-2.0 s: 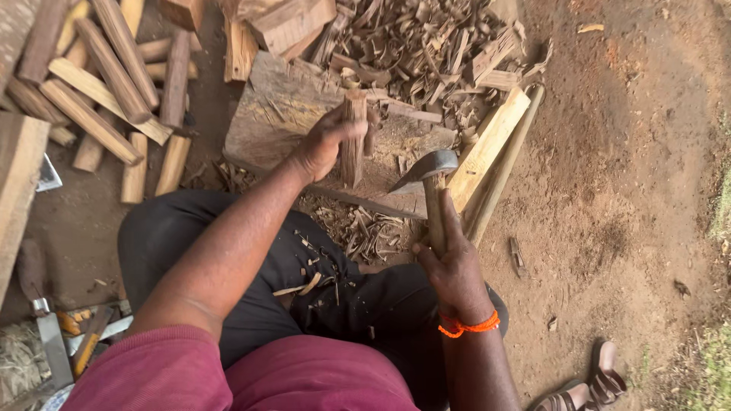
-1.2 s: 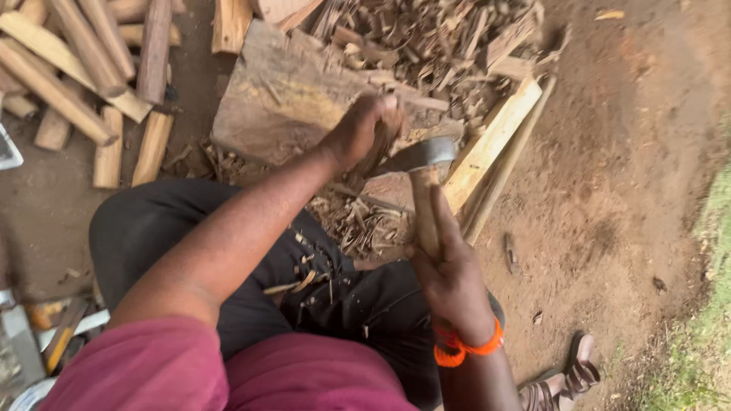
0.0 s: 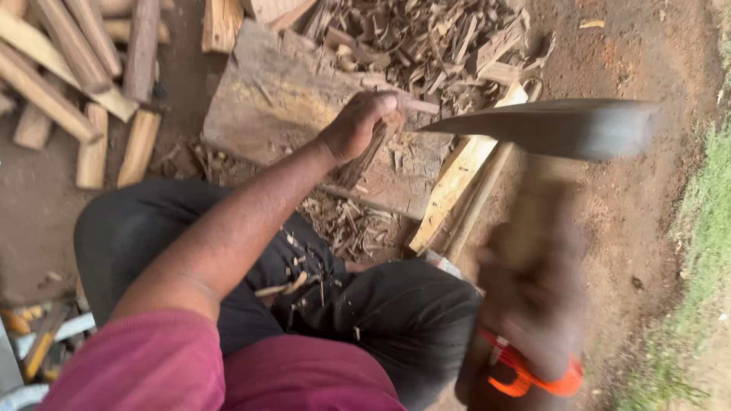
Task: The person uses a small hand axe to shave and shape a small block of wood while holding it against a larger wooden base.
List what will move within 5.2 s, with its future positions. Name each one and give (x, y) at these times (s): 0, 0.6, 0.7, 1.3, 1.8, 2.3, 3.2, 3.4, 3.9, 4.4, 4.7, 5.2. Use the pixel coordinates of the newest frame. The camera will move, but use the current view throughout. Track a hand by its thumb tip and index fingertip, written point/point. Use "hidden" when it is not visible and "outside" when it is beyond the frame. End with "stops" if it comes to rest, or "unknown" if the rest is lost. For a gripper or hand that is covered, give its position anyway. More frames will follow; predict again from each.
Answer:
small hand axe with wooden handle: (546, 183) (645, 198) (546, 187) (418, 169) (411, 176) (407, 170) (529, 193) (401, 173) (397, 174) (396, 183) (410, 180) (388, 177)
small brown wood block: (371, 150) (371, 151) (370, 149) (369, 139) (378, 139) (379, 131) (377, 143) (379, 133) (383, 129) (383, 130) (350, 130) (362, 132)
left hand: (388, 101)/(395, 122) (394, 98)/(400, 122) (394, 100)/(400, 124) (396, 90)/(397, 117) (402, 90)/(400, 114) (405, 84)/(406, 108) (401, 83)/(407, 109) (409, 87)/(407, 103) (406, 71)/(407, 100) (409, 80)/(406, 89) (340, 79)/(364, 100) (352, 78)/(368, 102)
right hand: (485, 258)/(530, 193) (522, 324)/(477, 358) (484, 284)/(440, 364) (410, 244)/(431, 179) (400, 232)/(422, 167) (407, 230)/(423, 164) (458, 256)/(501, 197) (393, 230)/(413, 170) (390, 232)/(414, 164) (393, 235)/(405, 182) (404, 236)/(424, 176) (386, 229)/(396, 169)

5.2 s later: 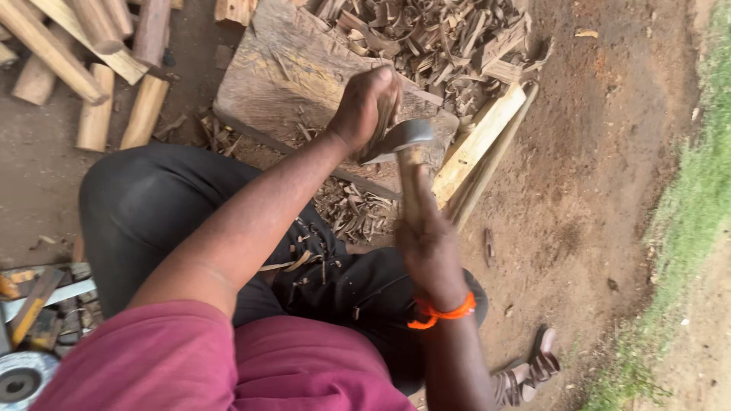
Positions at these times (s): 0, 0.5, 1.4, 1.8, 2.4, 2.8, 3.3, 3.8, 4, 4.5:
small hand axe with wooden handle: (410, 167) (420, 179) (468, 172) (408, 183) (412, 191) (414, 185) (389, 167) (418, 180) (442, 176) (431, 161)
small brown wood block: (379, 121) (375, 123) (377, 126) (367, 122) (350, 112) (365, 117) (364, 115) (356, 119) (365, 128) (368, 129)
left hand: (377, 65)/(388, 91) (377, 67)/(389, 92) (384, 82)/(388, 104) (370, 73)/(384, 72) (345, 29)/(366, 73) (379, 51)/(385, 83) (381, 64)/(381, 89) (364, 48)/(376, 80) (377, 66)/(386, 90) (382, 73)/(376, 96)
right hand: (400, 219)/(421, 160) (406, 218)/(430, 166) (445, 239)/(482, 186) (403, 233)/(421, 182) (401, 246)/(426, 191) (403, 241)/(428, 183) (391, 228)/(403, 168) (405, 235)/(433, 178) (428, 241)/(464, 176) (417, 230)/(449, 158)

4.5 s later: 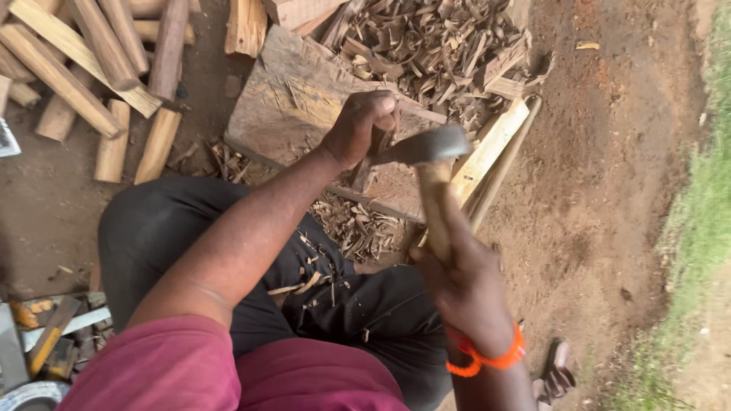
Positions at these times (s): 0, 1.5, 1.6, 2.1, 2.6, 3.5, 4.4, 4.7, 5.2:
small hand axe with wooden handle: (434, 183) (465, 174) (575, 190) (521, 181) (394, 197) (557, 200) (459, 193) (405, 181) (401, 180)
small brown wood block: (372, 151) (371, 162) (372, 161) (374, 154) (364, 128) (371, 147) (372, 143) (371, 133) (370, 132)
left hand: (385, 99)/(380, 120) (389, 116)/(385, 135) (389, 117)/(387, 138) (388, 108)/(385, 126) (356, 73)/(372, 92) (377, 100)/(378, 119) (370, 86)/(379, 105) (375, 93)/(382, 112) (377, 94)/(378, 115)
right hand: (422, 248)/(451, 180) (433, 256)/(452, 215) (476, 331)/(475, 349) (473, 236)/(454, 201) (401, 253)/(404, 199) (495, 278)/(595, 222) (441, 256)/(475, 193) (398, 233)/(411, 167) (414, 240)/(424, 180)

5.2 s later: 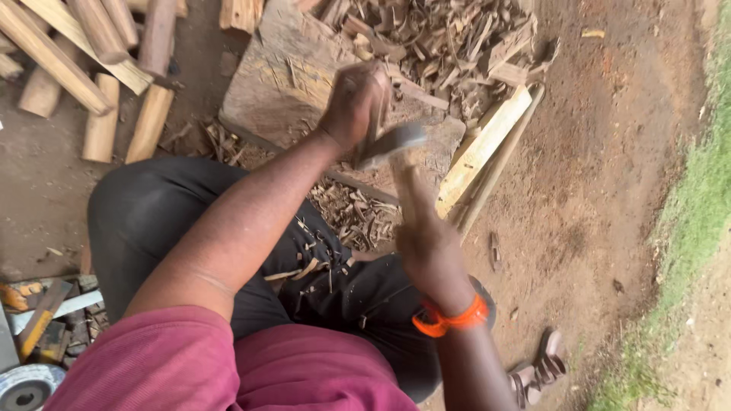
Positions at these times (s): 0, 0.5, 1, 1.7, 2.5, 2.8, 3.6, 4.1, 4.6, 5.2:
small hand axe with wooden handle: (405, 171) (406, 180) (467, 190) (441, 198) (447, 184) (419, 176) (445, 189) (455, 195) (553, 192) (446, 176)
small brown wood block: (373, 120) (375, 127) (376, 128) (371, 120) (382, 140) (382, 133) (384, 146) (380, 137) (382, 142) (371, 145)
left hand: (381, 80)/(382, 102) (380, 78)/(389, 98) (393, 72)/(384, 85) (374, 55)/(385, 73) (406, 88)/(403, 111) (400, 80)/(395, 99) (369, 162)/(370, 131) (388, 76)/(399, 106) (404, 98)/(404, 122) (409, 117)/(406, 120)
right hand: (417, 233)/(429, 172) (414, 229)/(427, 172) (437, 250)/(477, 193) (417, 253)/(451, 202) (426, 244)/(450, 187) (408, 239)/(439, 175) (434, 248)/(463, 190) (434, 249)/(468, 195) (484, 256)/(569, 196) (423, 242)/(449, 179)

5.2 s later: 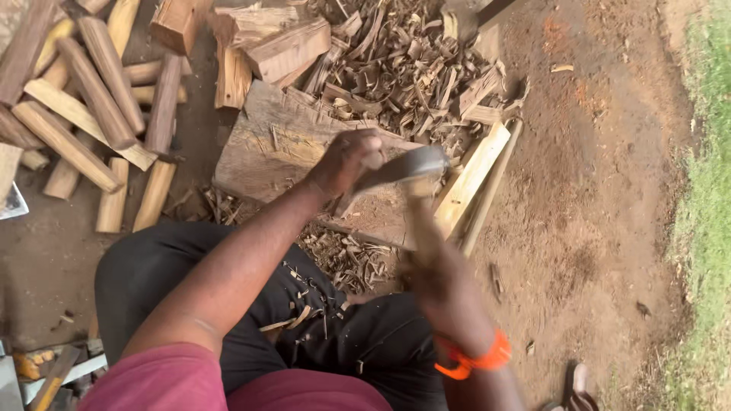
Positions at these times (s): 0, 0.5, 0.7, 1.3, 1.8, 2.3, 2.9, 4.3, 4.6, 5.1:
small hand axe with wooden handle: (419, 203) (475, 197) (449, 184) (585, 200) (468, 191) (453, 182) (420, 217) (422, 192) (446, 190) (404, 199)
small brown wood block: (356, 183) (357, 182) (356, 181) (354, 182) (354, 172) (357, 168) (356, 162) (359, 177) (360, 181) (355, 173)
left hand: (386, 155)/(386, 157) (378, 141)/(370, 152) (373, 144)/(379, 146) (370, 138)/(378, 156) (369, 132)/(370, 145) (370, 123)/(374, 139) (357, 104)/(375, 110) (372, 130)/(379, 141) (374, 124)/(382, 144) (364, 133)/(372, 148)
right hand: (408, 267)/(421, 206) (453, 266)/(500, 196) (429, 263)/(472, 194) (493, 267)/(562, 195) (442, 272)/(465, 204) (434, 262)/(457, 184) (409, 271)/(432, 216) (416, 259)/(442, 191) (426, 256)/(467, 189) (400, 267)/(419, 208)

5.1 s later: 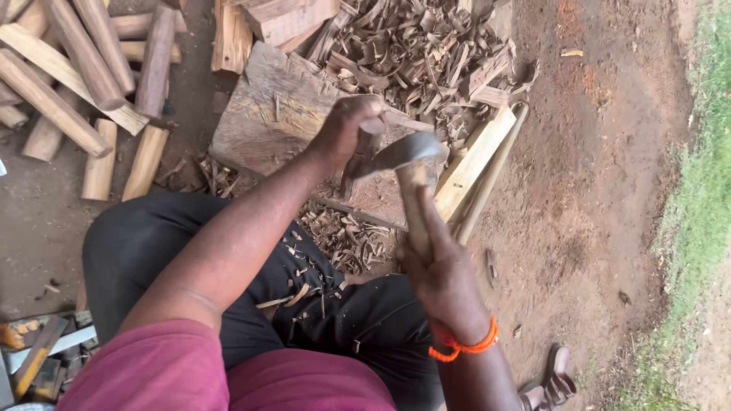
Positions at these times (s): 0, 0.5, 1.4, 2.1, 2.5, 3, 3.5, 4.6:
small hand axe with wooden handle: (413, 186) (417, 178) (509, 186) (399, 210) (392, 200) (387, 198) (434, 198) (447, 189)
left hand: (374, 113)/(381, 130) (381, 114)/(383, 128) (376, 105)/(385, 124) (370, 92)/(379, 113) (366, 96)/(377, 118) (366, 87)/(376, 108) (369, 97)/(379, 116) (390, 110)/(385, 117)
right hand: (404, 255)/(428, 196) (419, 255)/(440, 186) (452, 249)/(470, 201) (403, 269)/(408, 206) (392, 257)/(401, 197) (391, 250)/(398, 201) (419, 266)/(453, 195) (436, 263)/(452, 195)

